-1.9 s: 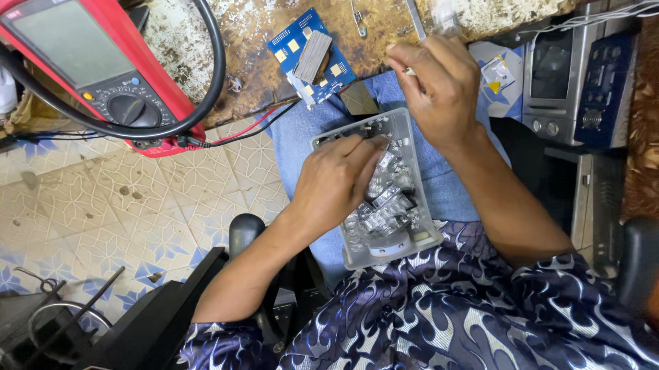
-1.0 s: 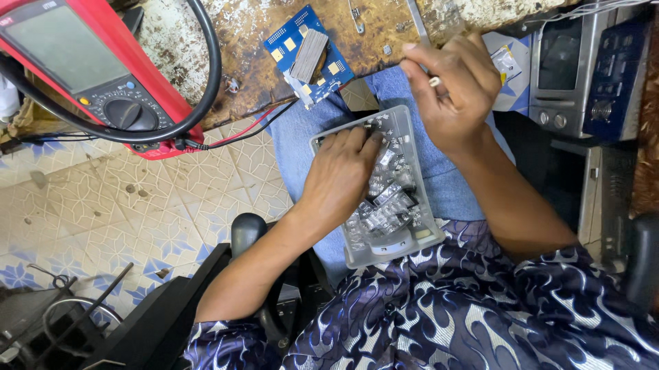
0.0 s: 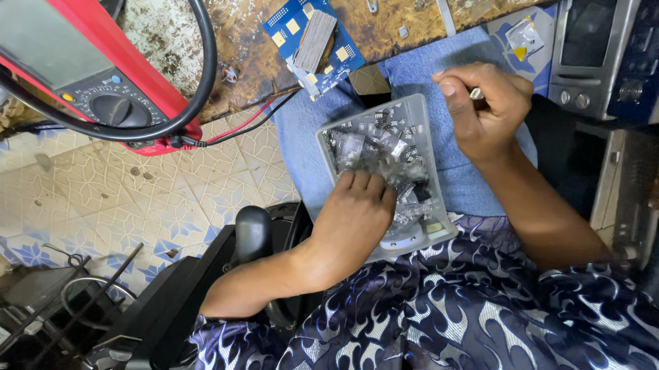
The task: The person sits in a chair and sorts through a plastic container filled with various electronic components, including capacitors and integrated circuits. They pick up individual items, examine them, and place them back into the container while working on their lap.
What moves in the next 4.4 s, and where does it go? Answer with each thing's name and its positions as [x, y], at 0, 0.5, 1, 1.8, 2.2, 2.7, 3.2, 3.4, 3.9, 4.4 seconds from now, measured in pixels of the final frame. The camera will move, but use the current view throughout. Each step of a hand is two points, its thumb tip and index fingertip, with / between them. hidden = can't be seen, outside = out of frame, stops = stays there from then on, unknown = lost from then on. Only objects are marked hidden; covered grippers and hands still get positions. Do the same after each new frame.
left hand: [373, 203]/[377, 205] [366, 156]/[382, 115] [380, 186]/[384, 174] [395, 179]/[385, 129] [397, 184]/[374, 137] [365, 144]/[373, 114] [355, 136]/[365, 120] stops

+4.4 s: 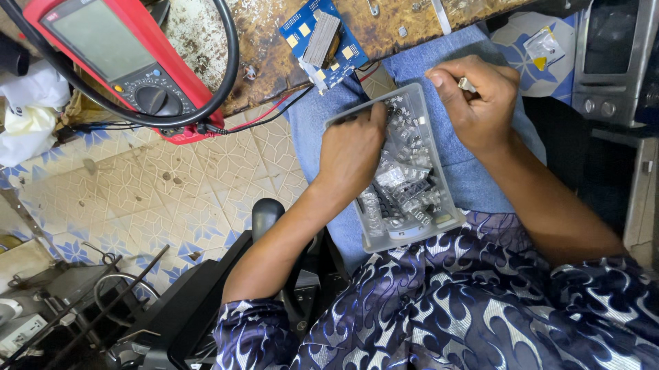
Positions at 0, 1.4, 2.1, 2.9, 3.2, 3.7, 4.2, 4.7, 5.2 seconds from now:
white USB plug with short cable stub: [465, 84] [466, 85] [446, 91] [402, 136] [399, 138] [394, 135] [387, 125] [369, 121] [354, 86]
tiny silver USB connector: hidden hidden [404, 139] [383, 136] [382, 136] [380, 133] [374, 120] [357, 110] [348, 74]
left hand: [365, 130]/[375, 119] [388, 128]/[380, 129] [402, 141]/[403, 132] [378, 134]/[375, 103] [379, 133]/[376, 102] [377, 131]/[376, 108] [366, 124]/[357, 100] [349, 109]/[332, 93] [350, 118]/[350, 125]
right hand: [435, 72]/[429, 73] [436, 74]/[431, 72] [450, 107]/[426, 60] [413, 138]/[410, 128] [412, 140]/[408, 131] [406, 136]/[401, 130] [396, 133]/[392, 116] [365, 129]/[372, 134] [349, 91]/[373, 98]

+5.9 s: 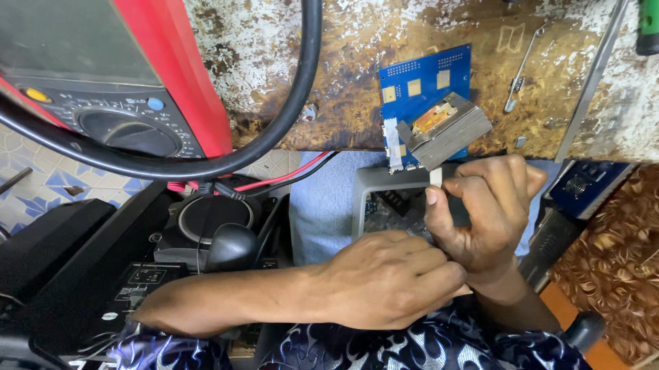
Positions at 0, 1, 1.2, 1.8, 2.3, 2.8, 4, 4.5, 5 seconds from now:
white USB plug with short cable stub: [436, 177] [436, 176] [438, 178] [462, 194] [440, 184] [436, 182] [450, 252] [466, 288] [523, 230]
tiny silver USB connector: hidden hidden hidden [464, 176] [440, 169] hidden [439, 250] [447, 258] [455, 266]
left hand: [465, 291]/[434, 283] [466, 287]/[432, 280] [464, 287]/[430, 279] [464, 276]/[432, 274] [457, 264]/[428, 265] [457, 265]/[428, 264] [460, 287]/[440, 245] [473, 314]/[458, 301] [446, 279]/[446, 261]
right hand: [434, 186]/[445, 194] [434, 185]/[443, 192] [437, 190]/[442, 193] [475, 205]/[440, 211] [453, 189]/[423, 204] [450, 186]/[421, 199] [464, 275]/[449, 251] [460, 305]/[460, 279] [525, 241]/[505, 226]

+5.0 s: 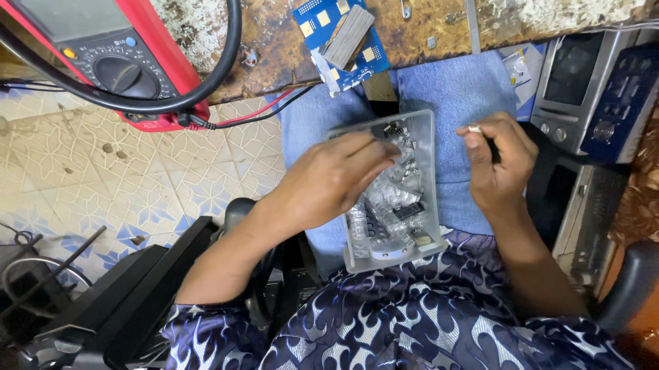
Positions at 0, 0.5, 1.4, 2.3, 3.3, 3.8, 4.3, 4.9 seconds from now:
white USB plug with short cable stub: [474, 129] [469, 121] [467, 116] stops
small blue charging module: hidden hidden [342, 156] hidden [399, 159] [398, 157] [404, 156] [406, 158]
left hand: [390, 167]/[392, 156] [392, 179]/[387, 170] [414, 223]/[406, 169] [412, 221]/[415, 180] [406, 218]/[408, 173] [421, 238]/[414, 182] [409, 215]/[418, 182] [408, 213]/[418, 182]
right hand: [472, 134]/[463, 135] [467, 124]/[458, 126] [461, 119]/[457, 125] [464, 119]/[457, 125] [462, 118]/[460, 126] stops

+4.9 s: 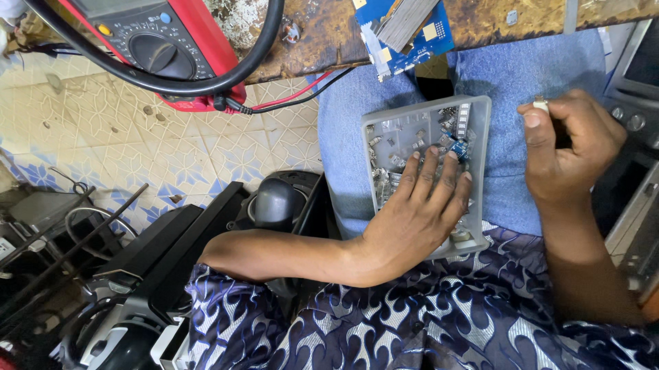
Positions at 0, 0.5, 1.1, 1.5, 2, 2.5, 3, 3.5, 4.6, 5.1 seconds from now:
left hand: [452, 211]/[467, 177] [453, 210]/[466, 175] [450, 207]/[466, 173] [439, 201]/[418, 143] [414, 181]/[414, 128] [426, 186]/[448, 150] [392, 148]/[401, 155] [402, 141]/[406, 147] [435, 152]/[434, 148] [454, 177]/[453, 165]

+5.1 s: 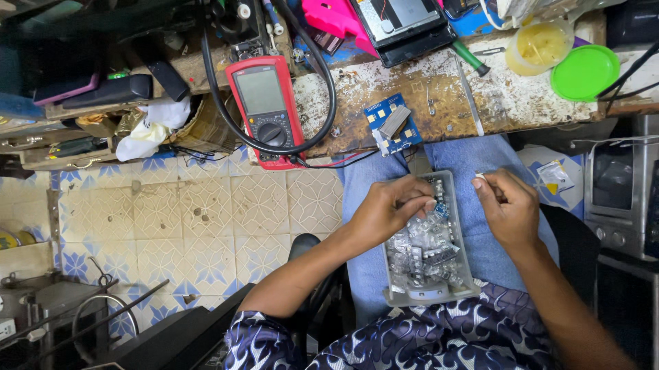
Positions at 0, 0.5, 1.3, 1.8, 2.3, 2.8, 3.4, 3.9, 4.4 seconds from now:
white USB plug with short cable stub: [480, 177] [481, 177] [483, 178] [482, 178] [484, 180] [440, 217] [451, 201] [443, 206] [441, 204]
left hand: [433, 203]/[432, 198] [425, 188]/[426, 183] [418, 207]/[421, 202] [410, 215]/[420, 216] [433, 217]/[430, 209] [428, 208]/[434, 207] [424, 199]/[428, 200] stops
right hand: [477, 181]/[479, 190] [476, 180]/[477, 184] [478, 179]/[480, 187] [479, 178]/[480, 187] [481, 180]/[480, 190] [438, 217]/[452, 234] [453, 200]/[442, 190] [450, 209]/[444, 196] [450, 207]/[446, 199]

